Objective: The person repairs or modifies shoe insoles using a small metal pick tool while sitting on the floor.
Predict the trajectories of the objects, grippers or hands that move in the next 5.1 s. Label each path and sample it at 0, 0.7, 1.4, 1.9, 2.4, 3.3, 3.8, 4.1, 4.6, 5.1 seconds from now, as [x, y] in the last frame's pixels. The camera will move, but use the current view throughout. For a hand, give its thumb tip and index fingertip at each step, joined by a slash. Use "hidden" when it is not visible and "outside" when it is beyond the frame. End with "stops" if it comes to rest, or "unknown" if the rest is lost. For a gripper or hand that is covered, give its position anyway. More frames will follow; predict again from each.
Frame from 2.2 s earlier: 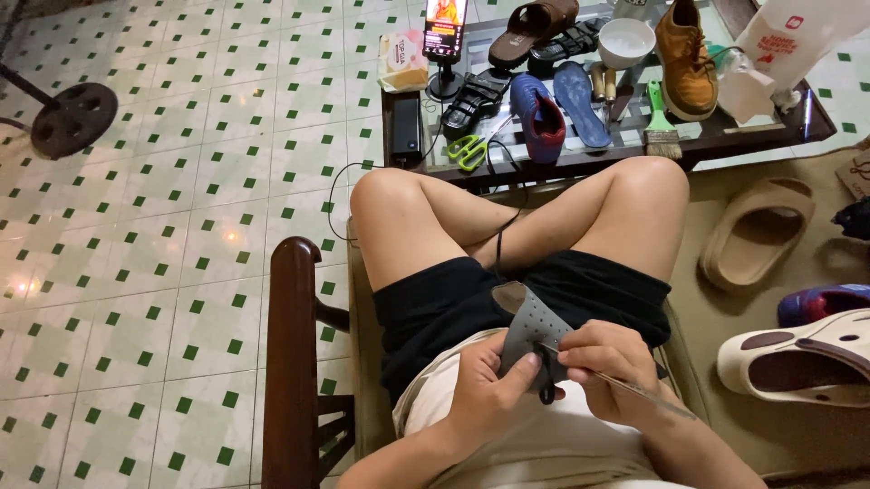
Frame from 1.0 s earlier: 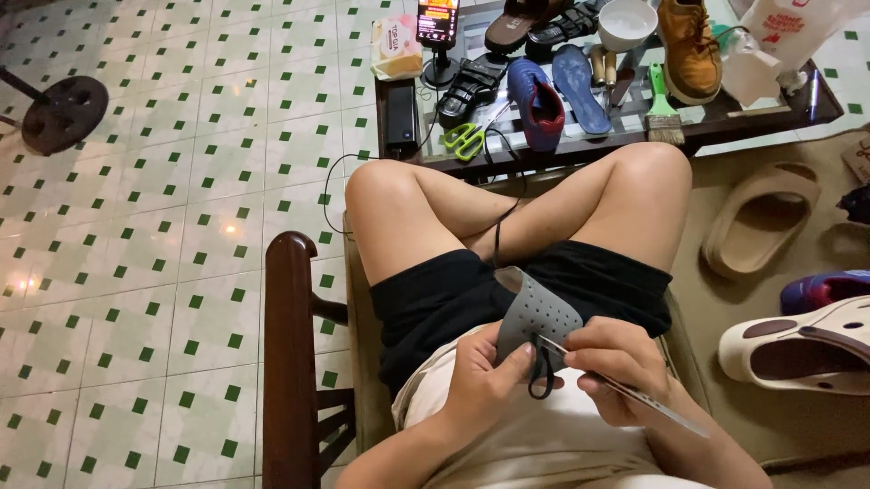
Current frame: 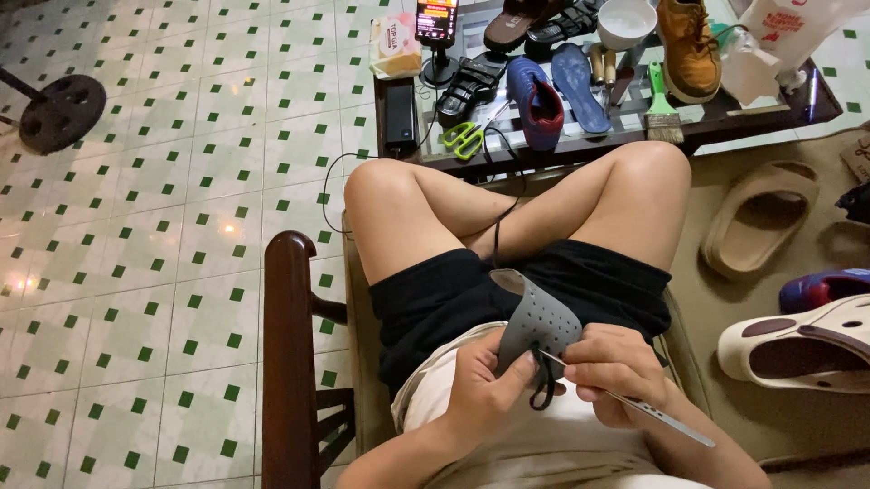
thin metal pick tool: [627, 398] [626, 411] [628, 410] [623, 411] [632, 412] [613, 396] [611, 390] [611, 388] [606, 381] [600, 369]
right hand: [577, 388]/[568, 375] [576, 399]/[567, 380] [573, 390]/[569, 379] [567, 386]/[565, 376] [584, 400]/[575, 385] [563, 382]/[559, 372] [560, 381]/[558, 368] [561, 378]/[557, 367] [555, 370]/[557, 363] [546, 362]/[549, 356]

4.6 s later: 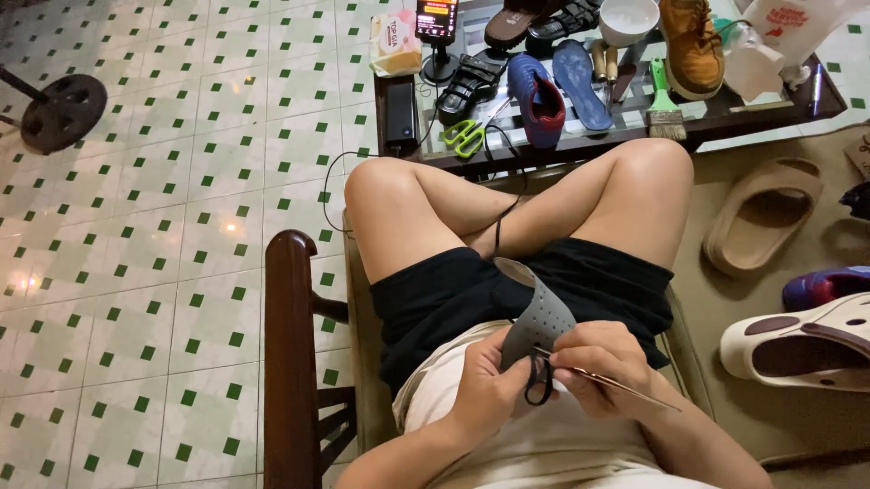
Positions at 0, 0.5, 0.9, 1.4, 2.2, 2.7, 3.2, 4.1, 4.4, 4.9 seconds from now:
thin metal pick tool: [606, 380] [601, 368] [598, 363] [599, 361] [596, 360] [595, 359] [593, 359] [610, 373] [612, 386] [615, 395]
right hand: [555, 368]/[557, 362] [547, 361]/[549, 355] [547, 359]/[548, 349] [545, 358]/[547, 348] [542, 356]/[546, 349] [544, 355]/[546, 349] [543, 355]/[546, 349] [566, 365]/[556, 350] [565, 378]/[559, 361] [563, 383]/[559, 366]

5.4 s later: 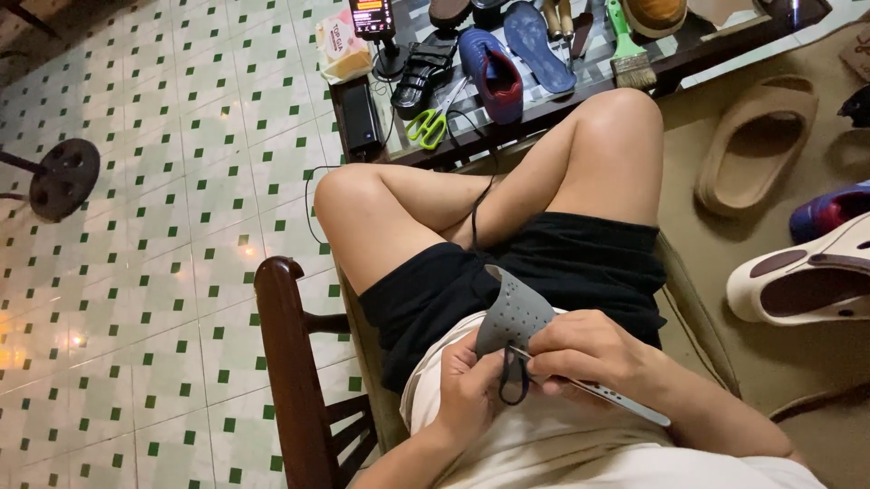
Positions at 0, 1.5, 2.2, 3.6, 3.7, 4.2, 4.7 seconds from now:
gray perforated insole: [515, 312] [512, 316] [513, 315] [511, 149] [512, 130] [496, 83] [488, 93]
thin metal pick tool: [591, 387] [592, 385] [590, 387] [648, 102] [655, 67] [566, 56] [521, 87]
black shoelace: [513, 374] [512, 376] [512, 376] [519, 141] [527, 116] [500, 73] [500, 76]
left hand: [503, 356]/[514, 348] [502, 357]/[516, 342] [506, 356]/[523, 349] [505, 146]/[505, 135] [502, 120]/[516, 119] [475, 102]/[492, 79] [480, 107]/[487, 103]
right hand: [534, 389]/[534, 365] [536, 385]/[537, 366] [538, 384]/[532, 368] [608, 96]/[587, 106] [616, 59]/[595, 73] [540, 69]/[531, 60] [509, 67]/[491, 62]

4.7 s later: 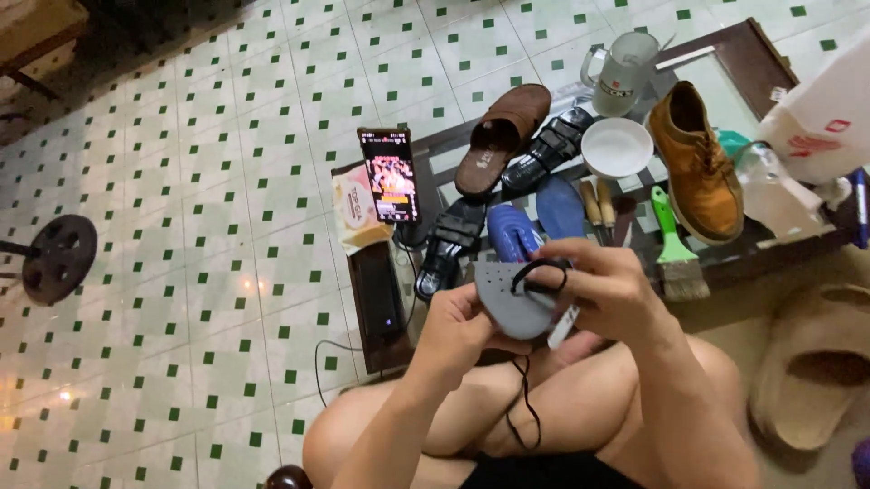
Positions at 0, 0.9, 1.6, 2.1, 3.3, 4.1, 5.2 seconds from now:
gray perforated insole: [521, 299] [524, 246] [544, 248] [544, 253] [521, 285] [502, 305] [551, 257]
thin metal pick tool: [567, 318] [554, 294] [570, 300] [571, 304] [559, 272] [553, 288] [610, 231]
black shoelace: [538, 276] [496, 334] [513, 351] [517, 357] [528, 324] [515, 335] [418, 302]
left hand: [509, 302]/[519, 297] [474, 341]/[483, 338] [367, 216]/[342, 173] [323, 182]/[325, 174] [482, 265]/[481, 235] [511, 276]/[501, 254] [274, 401]/[298, 364]
right hand: [551, 273]/[528, 277] [536, 251]/[541, 232] [565, 259]/[555, 238] [572, 254]/[554, 242] [531, 254]/[525, 270] [531, 270]/[506, 275] [582, 223]/[577, 234]

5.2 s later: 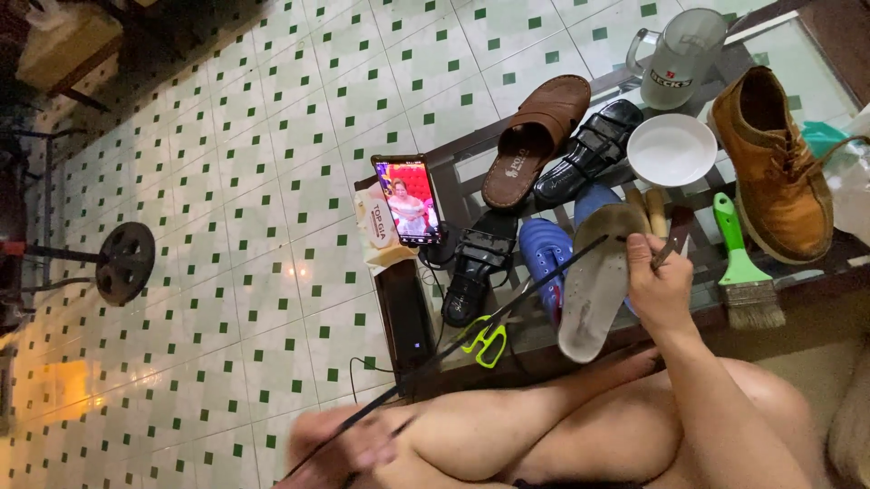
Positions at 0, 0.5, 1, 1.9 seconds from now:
gray perforated insole: [598, 278] [609, 261] [611, 260] [494, 312]
thin metal pick tool: [666, 250] [677, 243] [677, 251] [572, 375]
black shoelace: [455, 342] [521, 301] [568, 322] [538, 443]
right hand: [633, 241]/[627, 253] [665, 220]/[640, 239] [660, 226]/[636, 234] [552, 319]/[529, 310]

